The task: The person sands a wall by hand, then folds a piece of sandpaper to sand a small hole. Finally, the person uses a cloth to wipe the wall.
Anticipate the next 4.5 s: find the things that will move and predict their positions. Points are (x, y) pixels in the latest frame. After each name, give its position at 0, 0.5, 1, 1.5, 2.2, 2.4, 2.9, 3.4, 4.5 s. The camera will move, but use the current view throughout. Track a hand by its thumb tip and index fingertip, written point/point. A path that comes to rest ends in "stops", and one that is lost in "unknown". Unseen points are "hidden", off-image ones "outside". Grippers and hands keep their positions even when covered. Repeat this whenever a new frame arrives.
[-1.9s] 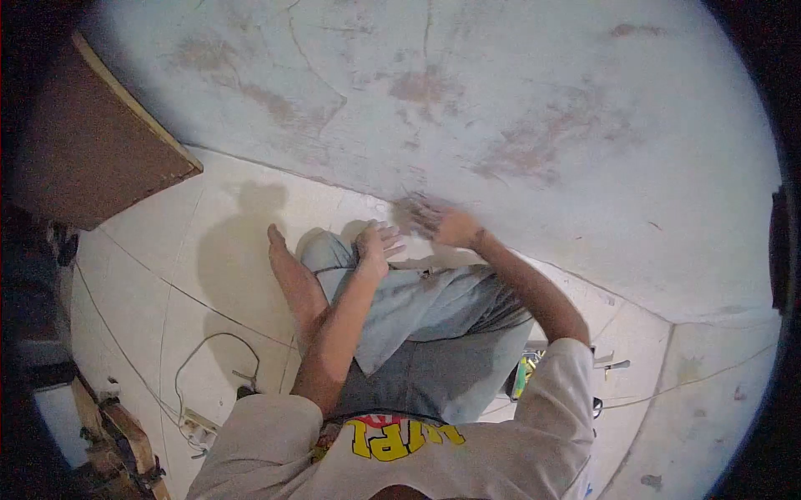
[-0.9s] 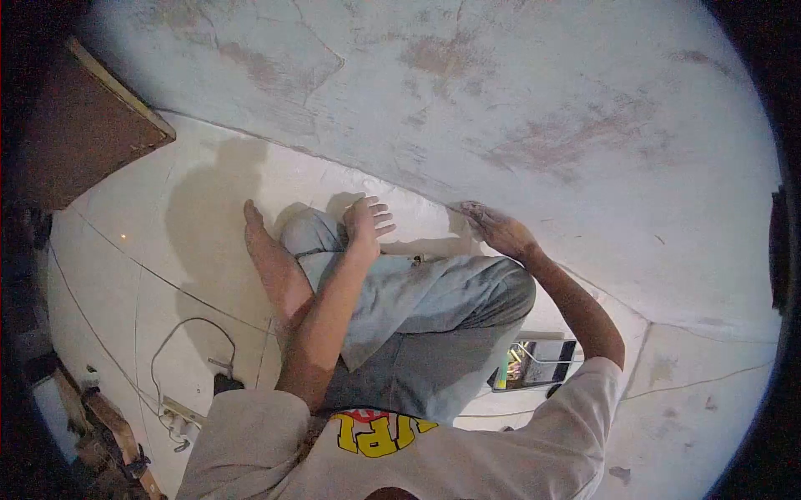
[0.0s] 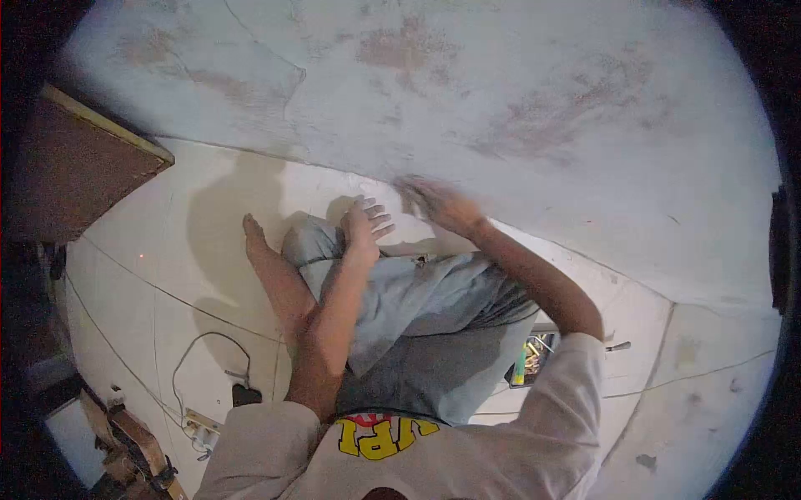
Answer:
folded piece of sandpaper: (413, 192) (469, 207) (450, 200) (408, 189) (418, 191) (458, 202) (442, 200) (393, 187) (425, 193)
right hand: (423, 207)/(407, 181) (472, 218)/(459, 193) (462, 213)/(446, 189) (418, 206)/(406, 182) (427, 207)/(413, 181) (466, 216)/(449, 190) (448, 209)/(433, 187) (405, 202)/(388, 178) (437, 208)/(420, 182)

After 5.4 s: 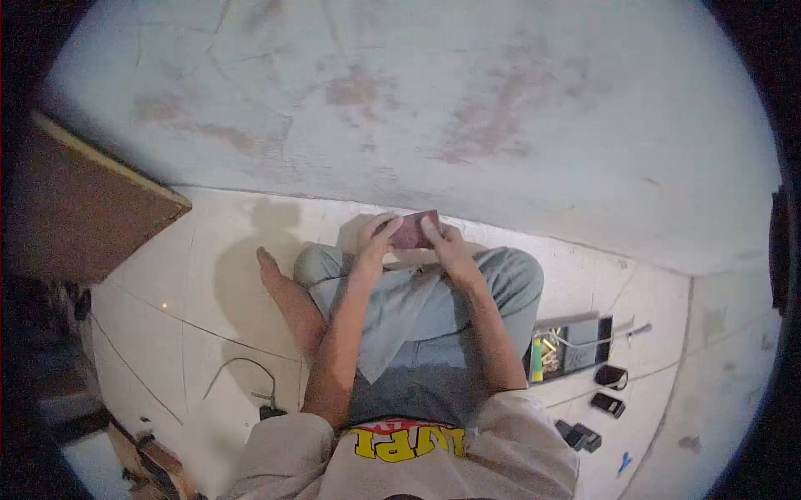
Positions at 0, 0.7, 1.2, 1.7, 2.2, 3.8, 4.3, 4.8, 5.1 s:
folded piece of sandpaper: (414, 230) (400, 232) (393, 232) (401, 229) (410, 240) (643, 42) (657, 32) (638, 44) (633, 54)
left hand: (393, 217)/(394, 212) (394, 234)/(387, 216) (380, 221)/(385, 218) (385, 220)/(389, 215) (400, 222)/(398, 222) (381, 202)/(385, 196) (390, 205)/(393, 202) stops
right hand: (431, 216)/(426, 219) (614, 338)/(637, 272) (622, 342)/(640, 282) (499, 250)/(512, 228) (410, 227)/(420, 231) (634, 65)/(641, 26) (635, 33)/(663, 22) (613, 52)/(629, 9) (592, 55)/(623, 17)

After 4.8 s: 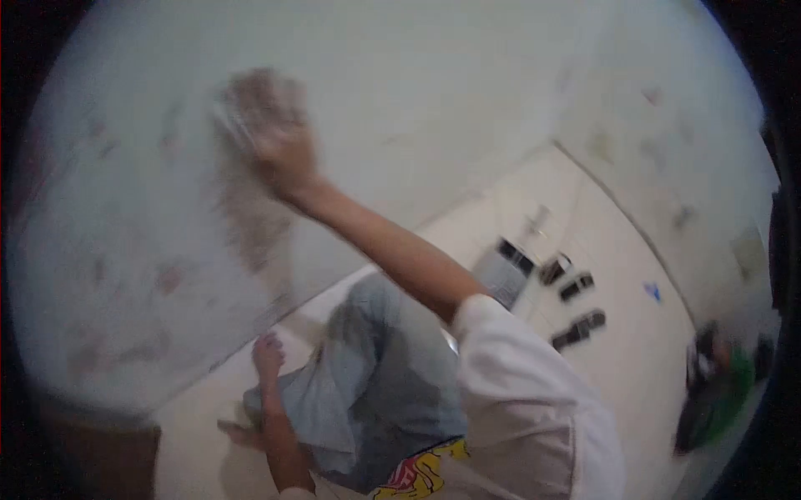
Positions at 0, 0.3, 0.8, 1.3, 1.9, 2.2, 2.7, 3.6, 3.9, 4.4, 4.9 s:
folded piece of sandpaper: (250, 110) (256, 117) (251, 116) (268, 111) (257, 62) (296, 175) (303, 189) (274, 68) (306, 166) (305, 190) (298, 196)
right hand: (245, 134)/(223, 102) (242, 148)/(231, 105) (233, 140)/(235, 96) (264, 135)/(253, 90) (245, 100)/(241, 51) (295, 191)/(277, 156) (301, 205)/(287, 172) (267, 100)/(258, 59) (290, 180)/(287, 149) (300, 204)/(285, 183) (297, 208)/(278, 189)

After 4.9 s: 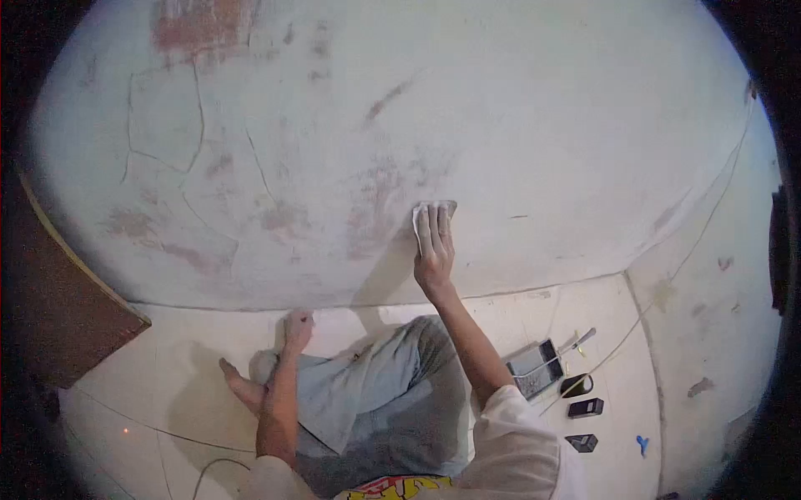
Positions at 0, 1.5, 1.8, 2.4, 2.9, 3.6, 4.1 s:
folded piece of sandpaper: (433, 221) (482, 141) (488, 124) (508, 102) (520, 94) (430, 207) (449, 169)
right hand: (425, 230)/(421, 206) (465, 160)/(468, 124) (468, 141)/(478, 105) (479, 127)/(496, 92) (496, 118)/(509, 86) (424, 217)/(421, 190) (435, 189)/(440, 158)

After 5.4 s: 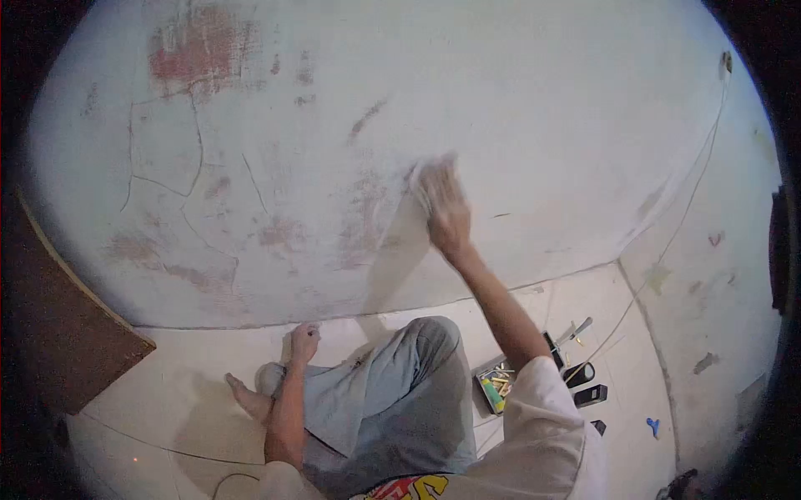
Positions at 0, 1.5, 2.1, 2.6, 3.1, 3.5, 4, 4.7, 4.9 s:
folded piece of sandpaper: (433, 179) (403, 213) (431, 168) (419, 171) (425, 187) (419, 194) (425, 172) (400, 217) (490, 86)
right hand: (435, 194)/(427, 166) (410, 226)/(395, 203) (429, 181)/(424, 147) (423, 187)/(410, 158) (412, 198)/(420, 168) (408, 209)/(411, 177) (417, 188)/(422, 154) (408, 227)/(395, 206) (472, 110)/(477, 75)

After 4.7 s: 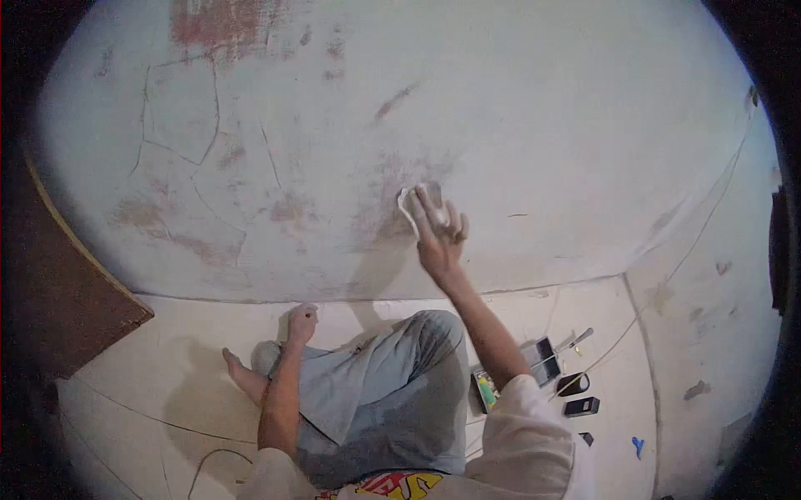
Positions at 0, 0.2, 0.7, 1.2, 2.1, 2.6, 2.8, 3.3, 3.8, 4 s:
folded piece of sandpaper: (421, 205) (528, 85) (542, 87) (514, 101) (408, 212) (411, 199) (502, 110) (480, 153) (453, 180) (523, 112)
right hand: (427, 215)/(417, 193) (507, 106)/(517, 72) (516, 116)/(528, 85) (501, 122)/(509, 89) (432, 216)/(409, 195) (432, 203)/(418, 176) (498, 134)/(493, 107) (488, 171)/(474, 147) (462, 194)/(449, 174) (505, 137)/(509, 106)

